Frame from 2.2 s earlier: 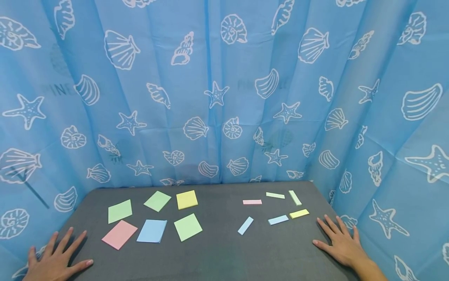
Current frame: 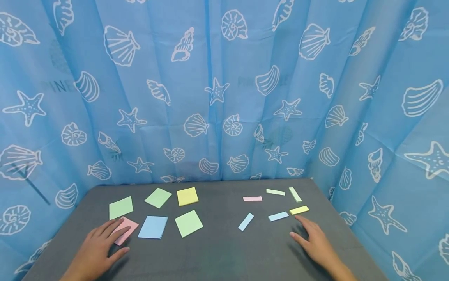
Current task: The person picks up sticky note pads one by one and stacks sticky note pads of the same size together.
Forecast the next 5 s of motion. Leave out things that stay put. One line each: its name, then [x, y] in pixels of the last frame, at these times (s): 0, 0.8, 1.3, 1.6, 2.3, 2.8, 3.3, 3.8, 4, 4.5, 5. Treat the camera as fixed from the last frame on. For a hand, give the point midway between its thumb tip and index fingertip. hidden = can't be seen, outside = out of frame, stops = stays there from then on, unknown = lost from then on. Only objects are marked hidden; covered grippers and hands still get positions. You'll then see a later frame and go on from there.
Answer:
narrow blue sticky note pad: [246, 222] [246, 222] [246, 222] [246, 222] [246, 222] [245, 221] [245, 221] [241, 218] [237, 217] [228, 216] [228, 216]
left hand: [134, 239] [169, 239] [200, 232] [217, 232] [235, 230] [243, 228] [246, 228] [242, 227] [239, 226] [231, 225] [232, 225]
right hand: [296, 224] [273, 228] [263, 226] [259, 226] [253, 223] [252, 224] [252, 223] [249, 219] [246, 218] [236, 217] [236, 217]

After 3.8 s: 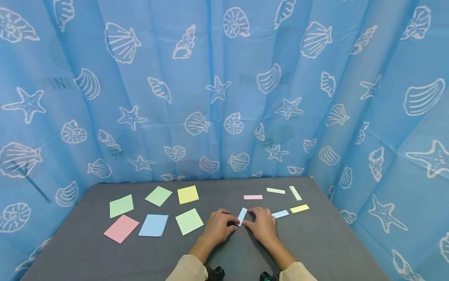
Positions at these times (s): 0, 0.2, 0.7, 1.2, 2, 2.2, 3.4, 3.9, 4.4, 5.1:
narrow blue sticky note pad: [241, 216] [238, 216] [229, 214] stops
left hand: [243, 225] [240, 225] [232, 223] [232, 224] [234, 219] stops
right hand: [250, 217] [246, 216] [237, 215] [237, 216] [241, 215] [239, 217] [238, 218] [238, 218] [238, 218] [236, 214]

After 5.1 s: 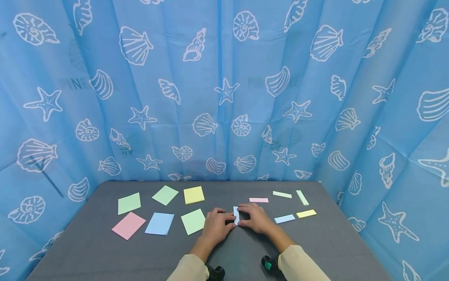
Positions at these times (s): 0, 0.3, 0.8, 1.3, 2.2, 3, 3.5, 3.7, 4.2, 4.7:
right hand: [241, 216] [241, 215] [241, 215] [250, 212] [267, 206] [265, 208] [260, 212] [258, 212] [260, 208] [260, 208]

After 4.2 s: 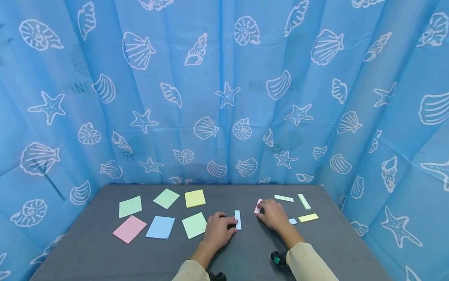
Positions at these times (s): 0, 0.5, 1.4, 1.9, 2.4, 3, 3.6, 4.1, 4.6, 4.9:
narrow pink sticky note pad: [258, 206] [258, 206] [259, 206] [258, 206] [259, 206] [257, 205] [253, 205] [245, 205] [239, 208] [238, 210]
right hand: [261, 211] [262, 211] [262, 211] [262, 208] [265, 205] [264, 203] [261, 201] [253, 201] [246, 203] [244, 205]

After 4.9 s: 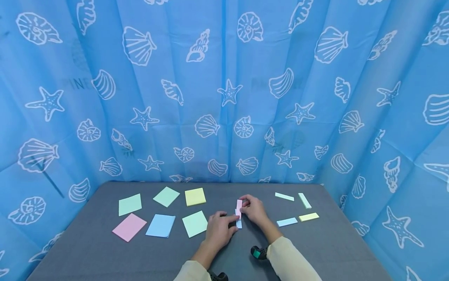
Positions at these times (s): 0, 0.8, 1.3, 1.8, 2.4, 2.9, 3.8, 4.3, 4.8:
right hand: [245, 204] [243, 211] [243, 213] [243, 212] [250, 209] [264, 210] [290, 221] [295, 228] [291, 226]

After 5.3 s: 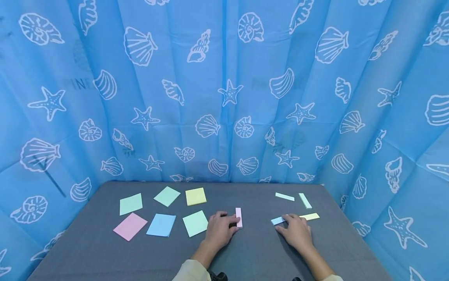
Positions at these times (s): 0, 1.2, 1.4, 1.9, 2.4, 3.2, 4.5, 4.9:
narrow blue sticky note pad: [280, 220] [274, 215] [271, 213] stops
right hand: [285, 223] [280, 220] [278, 218] [274, 215] [271, 216] [271, 217] [273, 214] [274, 211]

